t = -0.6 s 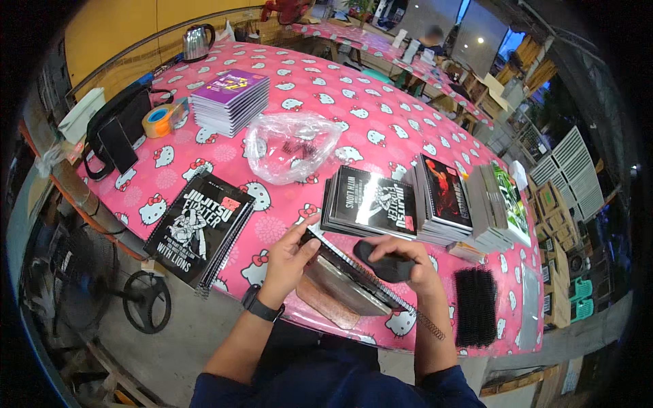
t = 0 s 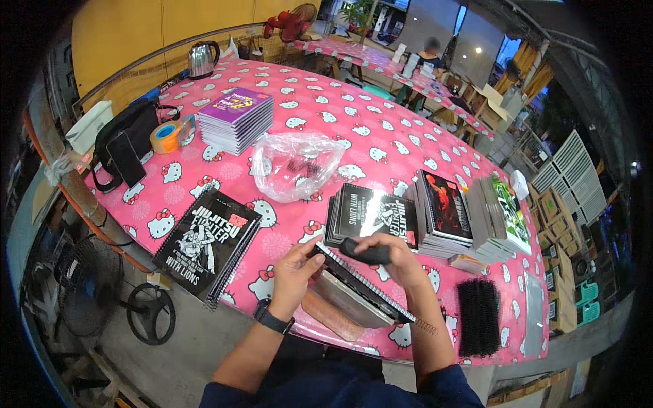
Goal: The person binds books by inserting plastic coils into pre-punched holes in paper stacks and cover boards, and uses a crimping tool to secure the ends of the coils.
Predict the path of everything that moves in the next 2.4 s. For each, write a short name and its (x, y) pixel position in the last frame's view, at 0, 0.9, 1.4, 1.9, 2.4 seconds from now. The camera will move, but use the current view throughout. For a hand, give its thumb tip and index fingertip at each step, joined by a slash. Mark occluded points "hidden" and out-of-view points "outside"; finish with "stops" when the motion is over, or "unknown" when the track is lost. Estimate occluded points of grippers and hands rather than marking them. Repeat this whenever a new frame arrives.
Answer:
black Jiujitsu spiral notebook: (362, 286) (398, 308) (385, 305) (207, 251) (202, 250)
black rubber pad: (368, 252) (397, 280) stops
left hand: (323, 254)/(319, 232) (397, 303)/(398, 290) (391, 288)/(386, 276) (245, 197)/(236, 201) (145, 254)/(152, 236)
right hand: (379, 253)/(361, 249) (409, 310)/(420, 297) (398, 291)/(408, 281) (299, 287)/(302, 262) (246, 208)/(250, 201)

